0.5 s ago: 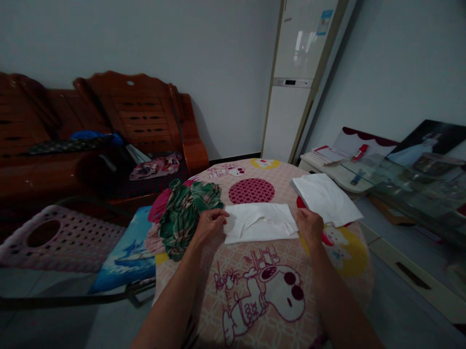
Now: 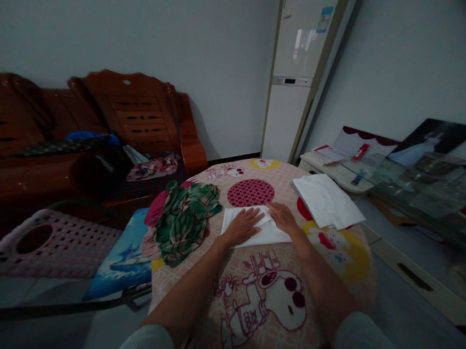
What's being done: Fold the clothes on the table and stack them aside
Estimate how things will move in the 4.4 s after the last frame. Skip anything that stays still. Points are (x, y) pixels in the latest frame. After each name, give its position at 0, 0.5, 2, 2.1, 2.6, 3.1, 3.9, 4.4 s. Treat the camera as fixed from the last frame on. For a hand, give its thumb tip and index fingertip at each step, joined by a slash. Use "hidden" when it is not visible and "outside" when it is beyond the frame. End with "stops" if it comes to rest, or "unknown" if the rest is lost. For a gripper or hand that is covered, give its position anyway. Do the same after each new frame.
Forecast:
white shirt: (261, 226) (261, 226) (261, 226) (261, 226) (261, 226) (257, 226) (299, 201) (319, 195)
left hand: (259, 229)/(264, 216) (260, 229)/(265, 217) (235, 211)/(239, 202) (241, 215)/(244, 204) (236, 212)/(236, 205) (228, 205)/(231, 203) stops
right hand: (268, 212)/(264, 206) (288, 209)/(285, 209) (277, 208)/(273, 200) (269, 211)/(266, 202) (273, 210)/(267, 206) (260, 211)/(263, 210) (302, 188)/(303, 188) (331, 184)/(334, 183)

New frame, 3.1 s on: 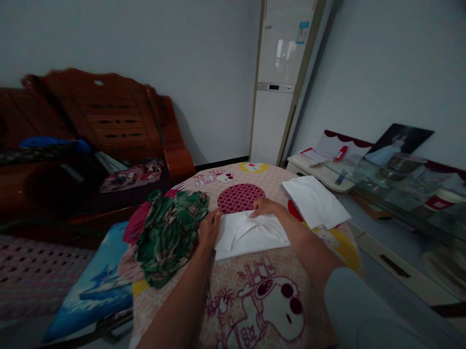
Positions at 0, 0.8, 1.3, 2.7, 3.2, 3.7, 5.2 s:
white shirt: (250, 234) (290, 205) (309, 197) (314, 202) stops
green plaid garment: (170, 232) (170, 232) (170, 232) (170, 232) (164, 229) (201, 252) (254, 258)
right hand: (252, 217)/(255, 215) (293, 191)/(293, 191) (318, 185)/(321, 185) (271, 247)/(268, 235) (270, 243)/(266, 235) (274, 257)/(267, 251) unknown

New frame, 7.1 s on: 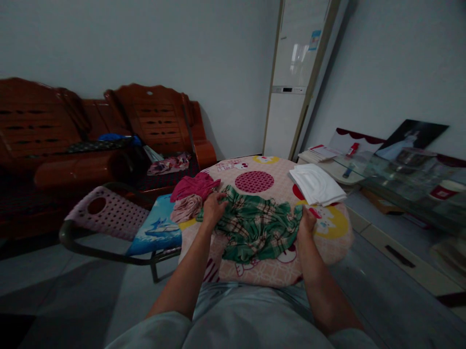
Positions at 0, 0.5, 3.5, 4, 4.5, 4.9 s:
green plaid garment: (257, 225) (245, 223) (269, 168) (255, 221) (251, 201) (250, 202)
left hand: (227, 203)/(226, 196) (262, 209)/(263, 210) (215, 148)/(211, 131) (220, 186)/(224, 183) (224, 168)/(222, 156) (214, 201)/(214, 199)
right hand: (302, 206)/(300, 212) (288, 199)/(282, 201) unknown

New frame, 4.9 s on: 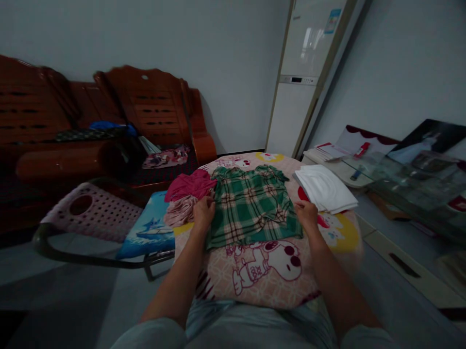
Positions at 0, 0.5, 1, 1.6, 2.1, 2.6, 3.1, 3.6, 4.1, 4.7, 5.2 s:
left hand: (213, 203)/(212, 200) (220, 219)/(217, 222) (217, 218)/(214, 221) (196, 230)/(196, 227) (248, 246)/(253, 243) (249, 233)/(250, 237) (256, 246)/(260, 246) (273, 264)/(280, 256) (266, 242)/(272, 237) (258, 227)/(261, 227) (258, 226)/(261, 226)
right hand: (293, 205)/(291, 205) (298, 218)/(295, 215) (320, 216)/(318, 214) (328, 221)/(327, 216) (316, 221)/(320, 215) unknown

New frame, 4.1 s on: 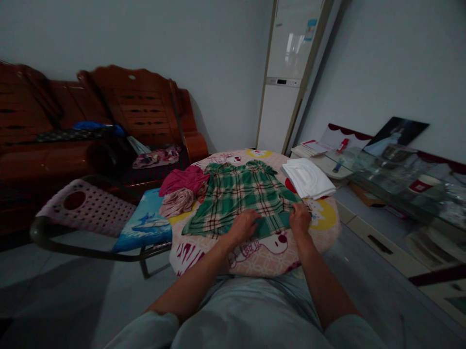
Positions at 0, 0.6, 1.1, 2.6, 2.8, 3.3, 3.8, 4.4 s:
left hand: (256, 226)/(262, 222) (249, 214)/(252, 214) (249, 214)/(252, 214) (266, 237)/(267, 240) (267, 239)/(267, 241) (207, 211)/(209, 210) (196, 227)/(193, 225) (183, 220)/(186, 222)
right hand: (295, 210)/(291, 206) (293, 211)/(289, 209) (294, 211)/(290, 209) (314, 215)/(309, 211) (299, 211)/(294, 207) (238, 235)/(237, 239) (235, 237)/(235, 241) (224, 238)/(225, 244)

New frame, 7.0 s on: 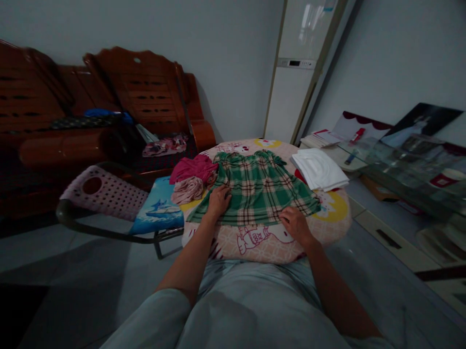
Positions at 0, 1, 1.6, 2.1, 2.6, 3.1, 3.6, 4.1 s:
pale pink striped garment: (188, 190) (188, 190) (188, 190) (188, 190) (188, 190) (179, 189) stops
left hand: (229, 197)/(230, 190) (229, 196)/(229, 190) (219, 177)/(219, 177) (214, 176)/(211, 168) (212, 175)/(206, 167) (192, 167)/(187, 162) (204, 172)/(201, 164) (221, 169)/(216, 169)
right hand: (282, 219)/(278, 221) (287, 222)/(285, 227) (248, 200)/(252, 204) stops

